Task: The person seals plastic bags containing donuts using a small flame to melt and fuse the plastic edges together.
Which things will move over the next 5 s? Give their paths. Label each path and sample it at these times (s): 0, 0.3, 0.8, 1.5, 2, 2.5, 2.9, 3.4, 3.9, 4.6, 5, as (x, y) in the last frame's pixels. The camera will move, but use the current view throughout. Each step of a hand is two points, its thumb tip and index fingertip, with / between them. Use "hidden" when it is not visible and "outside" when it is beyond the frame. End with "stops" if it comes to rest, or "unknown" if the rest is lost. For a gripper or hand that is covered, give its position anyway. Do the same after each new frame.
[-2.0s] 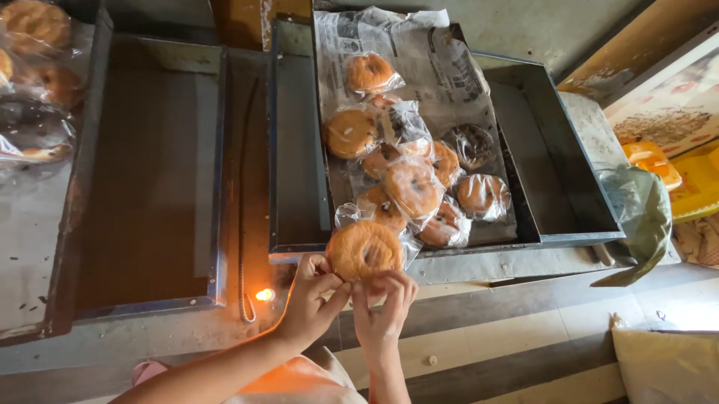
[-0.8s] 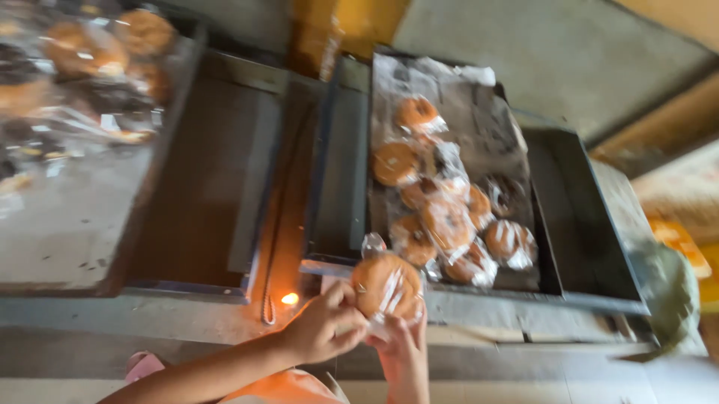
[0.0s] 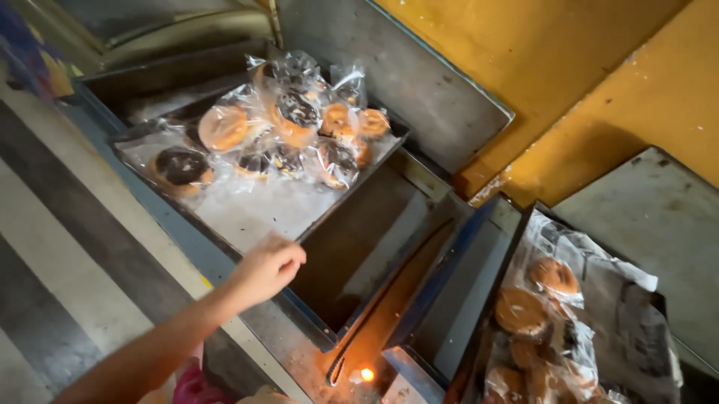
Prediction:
bagged chocolate-glazed donut: (335, 164) (335, 164) (334, 187) outside outside outside outside outside outside outside outside
left hand: (298, 260)/(300, 254) (313, 180)/(299, 157) (341, 163)/(341, 163) outside outside/(358, 396) outside outside outside outside outside outside

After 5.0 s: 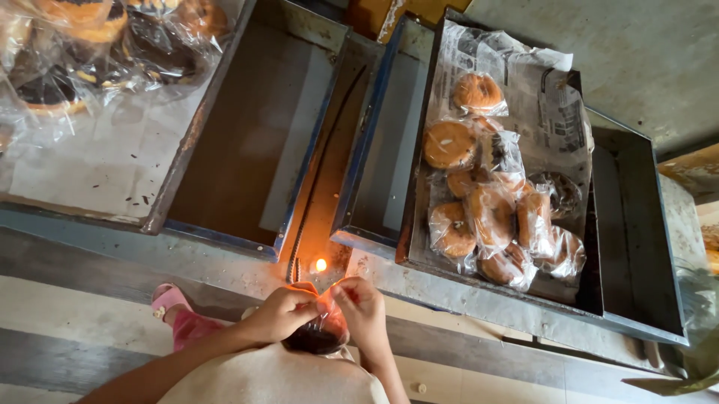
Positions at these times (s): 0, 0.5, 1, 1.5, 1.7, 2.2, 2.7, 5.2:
bagged chocolate-glazed donut: (317, 332) (306, 323) (311, 319) (311, 322) (317, 321) (475, 274) (451, 250) hidden
left hand: (323, 306)/(317, 311) (309, 292)/(309, 296) (309, 284)/(310, 290) (309, 288)/(308, 293) (317, 297)/(317, 300) (460, 283)/(460, 270) (423, 286)/(420, 280) (44, 29)/(5, 8)
right hand: (333, 291)/(335, 292) (321, 294)/(318, 295) (329, 279)/(322, 286) (329, 283)/(321, 292) (341, 292)/(337, 300) (487, 284)/(483, 290) (430, 285)/(457, 285) unknown

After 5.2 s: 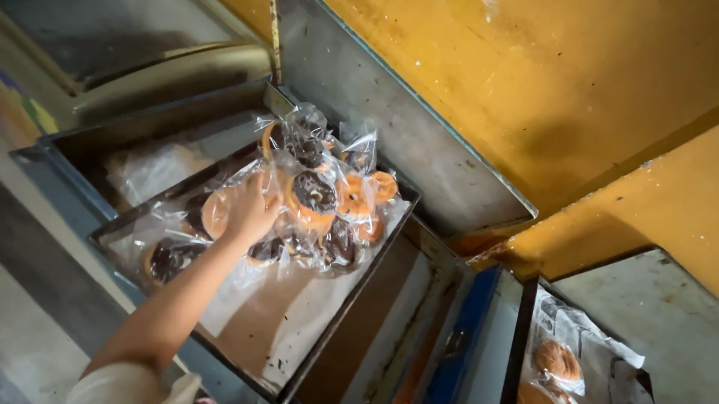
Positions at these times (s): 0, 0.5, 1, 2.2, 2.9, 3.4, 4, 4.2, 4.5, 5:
bagged chocolate donut with sprinkles: (311, 198) (308, 234) outside outside outside outside outside outside outside outside
left hand: (281, 199)/(267, 178) (348, 217)/(344, 212) outside outside outside outside outside outside outside outside

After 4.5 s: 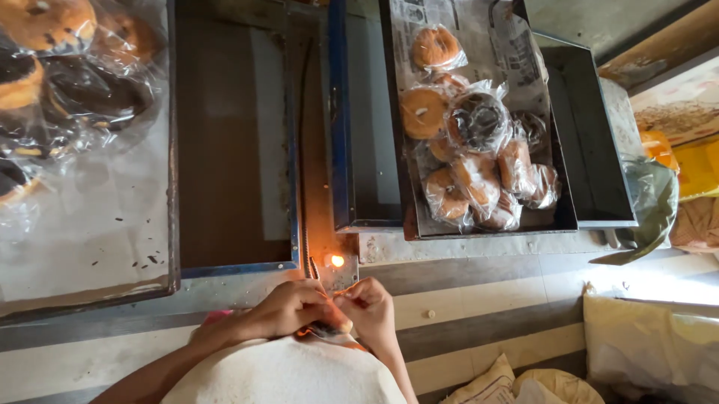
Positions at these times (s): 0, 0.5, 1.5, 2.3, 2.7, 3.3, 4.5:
bagged chocolate donut with sprinkles: (326, 327) (323, 310) (333, 313) (267, 303) (230, 270) (225, 266) (464, 194)
left hand: (328, 315)/(329, 312) (329, 285)/(327, 286) (336, 273)/(335, 276) (274, 280)/(265, 275) (258, 298)/(249, 296) (249, 296)/(247, 293) (219, 305)/(195, 288)
right hand: (343, 297)/(353, 297) (339, 289)/(336, 291) (351, 273)/(341, 276) (294, 267)/(290, 270) (274, 286)/(277, 285) (249, 274)/(256, 253) (466, 218)/(497, 199)

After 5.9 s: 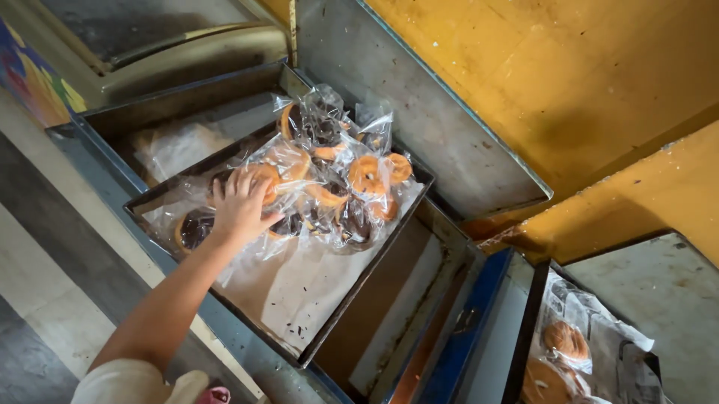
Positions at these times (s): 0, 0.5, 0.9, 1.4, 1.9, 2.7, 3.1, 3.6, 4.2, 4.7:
bagged golden donut with chocolate side: (256, 183) (266, 204) (317, 245) outside outside outside outside outside outside outside
left hand: (276, 209)/(267, 174) (288, 186)/(276, 174) (321, 231)/(316, 227) (409, 396)/(420, 372) outside/(419, 399) outside outside outside outside outside

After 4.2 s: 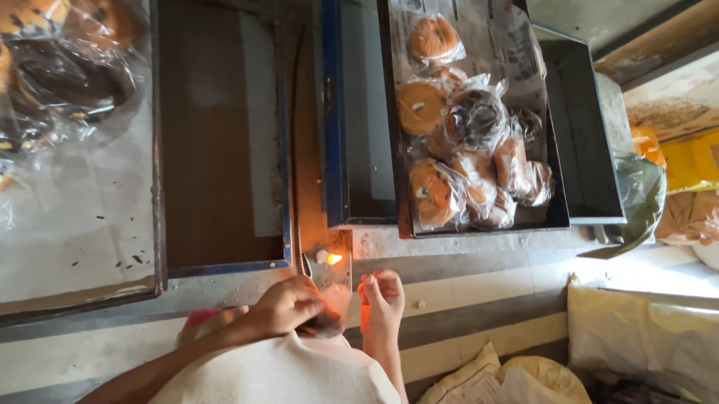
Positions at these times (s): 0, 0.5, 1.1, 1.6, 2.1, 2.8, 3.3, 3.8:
bagged golden donut with chocolate side: (322, 318) (317, 311) (317, 313) (312, 321) (272, 264) (237, 268) (239, 267) (262, 279)
left hand: (321, 306)/(323, 304) (325, 277)/(324, 281) (321, 278)/(321, 286) (300, 307)/(301, 307) (274, 304)/(275, 295) (241, 303)/(235, 304) (244, 305)/(237, 305) (240, 314)/(240, 311)
right hand: (368, 281)/(372, 278) (342, 276)/(330, 277) (339, 274)/(325, 276) (322, 313)/(317, 310) (284, 306)/(302, 299) (246, 291)/(261, 284) (248, 271)/(257, 249) (291, 281)/(286, 256)

